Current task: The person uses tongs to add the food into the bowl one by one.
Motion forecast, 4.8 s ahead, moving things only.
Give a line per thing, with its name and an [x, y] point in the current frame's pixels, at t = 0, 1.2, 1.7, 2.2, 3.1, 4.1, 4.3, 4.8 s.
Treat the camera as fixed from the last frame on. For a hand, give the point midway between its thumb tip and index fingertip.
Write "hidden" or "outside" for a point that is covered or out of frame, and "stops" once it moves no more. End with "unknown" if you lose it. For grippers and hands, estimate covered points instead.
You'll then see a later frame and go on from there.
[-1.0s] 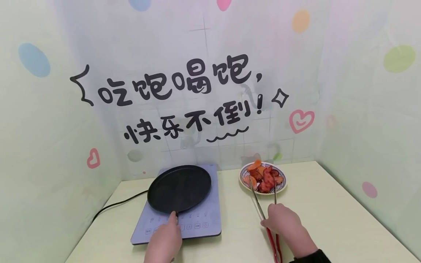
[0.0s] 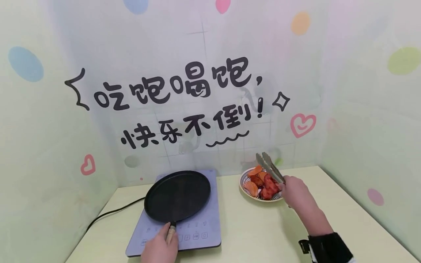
metal tongs with red handles: [280, 180] [284, 184] [284, 181] [284, 176] [273, 175] [281, 186] [282, 185] [279, 178]
orange salmon slice: [255, 171] [255, 171] [255, 171] [255, 171] [255, 171] [257, 168] [257, 167] [254, 160]
right hand: [275, 187] [282, 188] [279, 187] [275, 179] [265, 174] [274, 190] [275, 189] [272, 182]

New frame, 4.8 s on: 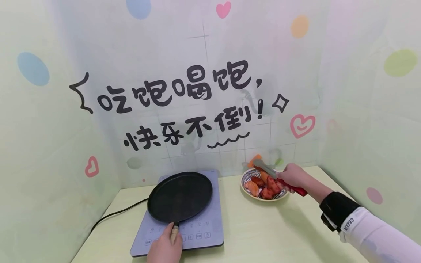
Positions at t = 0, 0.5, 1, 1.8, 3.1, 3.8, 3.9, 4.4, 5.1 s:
metal tongs with red handles: [279, 178] [274, 175] [262, 177] [252, 188] [243, 196] [239, 197] [239, 195] [236, 194] [235, 205]
orange salmon slice: [255, 161] [247, 156] [234, 155] [221, 164] [208, 161] [202, 163] [203, 161] [196, 165] [193, 190]
right hand: [273, 182] [268, 179] [257, 182] [247, 194] [236, 201] [237, 207] [237, 205] [236, 203] [238, 212]

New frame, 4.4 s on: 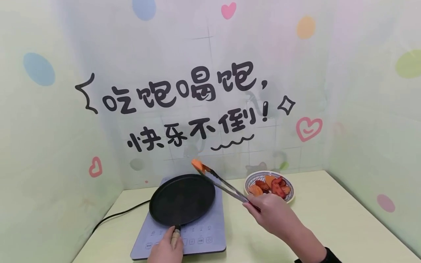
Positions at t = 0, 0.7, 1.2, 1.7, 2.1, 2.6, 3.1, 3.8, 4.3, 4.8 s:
metal tongs with red handles: [239, 197] [239, 209] [238, 215] [238, 215] [233, 219] [226, 219] [225, 228] [227, 225] [241, 207] [269, 184]
orange salmon slice: [199, 167] [196, 192] [196, 201] [192, 207] [192, 207] [192, 207] [191, 211] stops
right hand: [239, 207] [241, 216] [239, 222] [239, 223] [233, 225] [223, 226] [222, 236] [225, 234] [238, 219] [268, 200]

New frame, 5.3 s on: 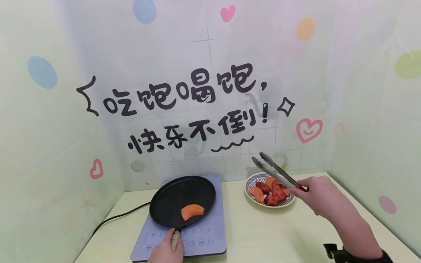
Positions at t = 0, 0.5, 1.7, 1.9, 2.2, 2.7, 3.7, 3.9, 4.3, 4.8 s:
metal tongs with red handles: [291, 184] [301, 193] [300, 201] [304, 199] [310, 203] [319, 208] [317, 210] [315, 210] [307, 208] [303, 207]
red chicken wing: [276, 193] [276, 193] [276, 193] [276, 193] [276, 193] [276, 194] [268, 196] [267, 196] [264, 194] [264, 193]
right hand: [288, 197] [299, 204] [298, 209] [299, 208] [305, 210] [314, 212] [313, 215] [312, 215] [303, 211] [298, 211]

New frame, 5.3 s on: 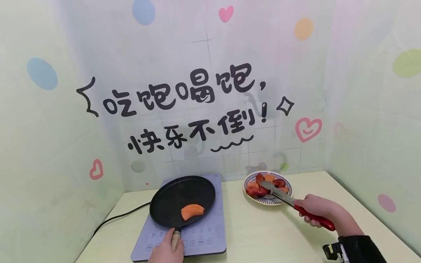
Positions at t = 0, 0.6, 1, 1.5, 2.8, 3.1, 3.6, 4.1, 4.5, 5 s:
metal tongs with red handles: [295, 205] [295, 205] [296, 201] [290, 193] [210, 192] [201, 197] [199, 193] [204, 183] [218, 171] [208, 196]
red chicken wing: [262, 191] [262, 190] [262, 185] [256, 170] [185, 181] [178, 188] stops
right hand: [290, 209] [291, 209] [292, 205] [286, 199] [204, 195] [195, 200] [193, 195] [198, 183] [213, 175] [203, 200]

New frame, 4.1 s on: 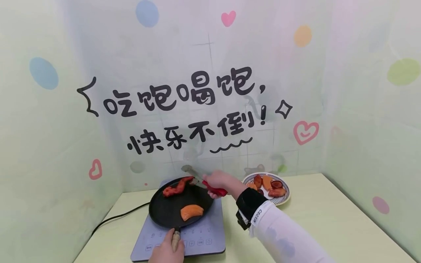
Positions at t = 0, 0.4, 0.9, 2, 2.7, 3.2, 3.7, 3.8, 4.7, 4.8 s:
metal tongs with red handles: [204, 183] [218, 172] [207, 197] [202, 202] [247, 201] [285, 205] [282, 209] [280, 209] [286, 210] [288, 209]
right hand: [198, 183] [213, 176] [203, 200] [200, 208] [240, 208] [279, 213] [279, 218] stops

